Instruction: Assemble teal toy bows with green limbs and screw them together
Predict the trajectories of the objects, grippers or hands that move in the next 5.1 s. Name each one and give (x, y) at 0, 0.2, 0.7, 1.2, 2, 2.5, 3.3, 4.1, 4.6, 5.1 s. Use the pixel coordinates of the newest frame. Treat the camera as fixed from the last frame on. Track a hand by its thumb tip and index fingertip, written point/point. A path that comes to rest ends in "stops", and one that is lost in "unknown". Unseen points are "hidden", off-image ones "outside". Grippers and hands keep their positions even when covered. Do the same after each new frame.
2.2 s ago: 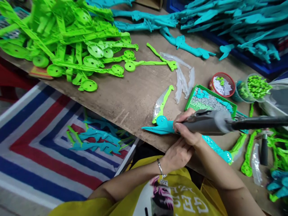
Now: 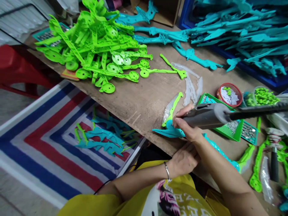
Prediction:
grey electric screwdriver: (207, 116) (191, 111) (272, 135) (256, 128) stops
teal toy bow with green limbs: (198, 138) (198, 138) (205, 146) (205, 145) (235, 148) (216, 151) (188, 152) (180, 176) (183, 176) (195, 181)
cloth-wrapped hammer with black handle: (274, 153) (274, 153) (274, 153) (274, 153) (274, 153) (274, 153) (277, 150) outside outside (226, 196)
left hand: (199, 159)/(204, 152) (199, 160)/(204, 154) (202, 160)/(206, 149) (201, 156)/(211, 138) (199, 133)/(208, 123) (179, 136)/(195, 132) (168, 146)/(170, 139) (156, 169)/(171, 165) (158, 168)/(174, 164) (169, 165)/(188, 164)
right hand: (174, 118)/(177, 116) (165, 119)/(170, 121) (239, 129)/(248, 128) (257, 159)/(269, 152) (261, 181)/(272, 180) (239, 183)/(244, 184) (279, 155)/(280, 156) outside outside unknown

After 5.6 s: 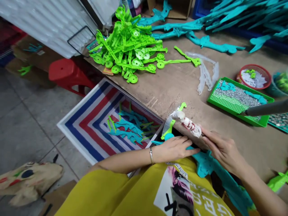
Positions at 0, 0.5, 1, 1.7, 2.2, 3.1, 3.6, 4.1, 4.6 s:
teal toy bow with green limbs: (205, 163) (205, 162) (206, 155) (206, 123) (211, 119) (216, 127) (245, 115) (246, 113) (217, 122)
cloth-wrapped hammer with black handle: (197, 132) (200, 133) outside outside stops
left hand: (188, 152)/(200, 150) (190, 148)/(201, 149) (179, 137)/(200, 140) (185, 115)/(199, 111) (214, 126)/(224, 110) (193, 115)/(198, 112) (213, 98)/(216, 86) (201, 91)/(207, 87) (183, 114)/(191, 109)
right hand: (205, 140)/(198, 126) (205, 139)/(197, 127) outside outside (230, 133)/(227, 129) (244, 139)/(235, 132) outside (282, 156)/outside (253, 149)/(257, 142)

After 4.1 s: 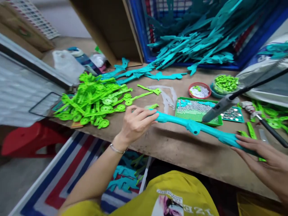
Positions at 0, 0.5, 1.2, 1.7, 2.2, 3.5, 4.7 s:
teal toy bow with green limbs: (194, 127) (186, 138) stops
left hand: (155, 122)/(159, 117) (157, 141)/(160, 135) (180, 147)/(178, 133) (179, 146)/(178, 134) (180, 149)/(180, 135) stops
right hand: (235, 150)/(236, 143) (222, 151)/(220, 143) (203, 91)/(198, 90) (200, 91)/(198, 91) (217, 108)/(216, 108) (208, 140)/(206, 141) (213, 148)/(211, 138)

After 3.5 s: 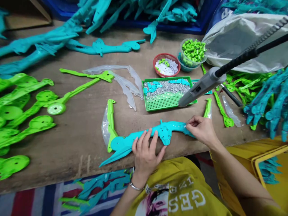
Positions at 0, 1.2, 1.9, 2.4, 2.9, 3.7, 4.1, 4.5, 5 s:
teal toy bow with green limbs: (164, 132) (164, 131) (169, 126) (162, 136) (169, 133) (168, 135) (155, 147) (153, 142) (137, 139)
small white plastic trigger piece: (185, 126) hidden hidden hidden (194, 134) (191, 137) (184, 149) hidden hidden
left hand: (163, 145)/(157, 133) (163, 145)/(157, 133) (170, 138)/(167, 118) (135, 147)/(133, 130) (146, 137)/(148, 132) (150, 137)/(157, 126) (140, 146)/(143, 137) (125, 148)/(122, 136) (182, 172)/(179, 164)
right hand: (188, 125)/(186, 126) (195, 132)/(191, 123) (209, 132)/(209, 130) (201, 142)/(201, 142) (212, 139)/(216, 134) (195, 134)/(189, 126) (190, 147)/(187, 137) (190, 146)/(187, 130) (181, 140)/(184, 141)

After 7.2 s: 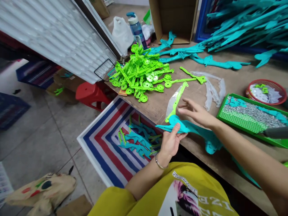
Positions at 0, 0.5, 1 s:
teal toy bow with green limbs: (212, 141) (218, 152) (221, 142)
left hand: (180, 123)/(181, 125) (188, 130)/(187, 129) (184, 116)/(183, 117)
right hand: (178, 111)/(177, 104) (163, 118)/(167, 113) (236, 152)/(222, 139)

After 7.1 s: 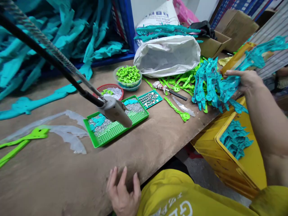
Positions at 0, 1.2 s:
teal bow half-shell with wires: (252, 59) (131, 161)
left hand: (136, 173)/(126, 168) (98, 191)/(95, 176)
right hand: (225, 73)/(228, 74) (162, 134)/(158, 134)

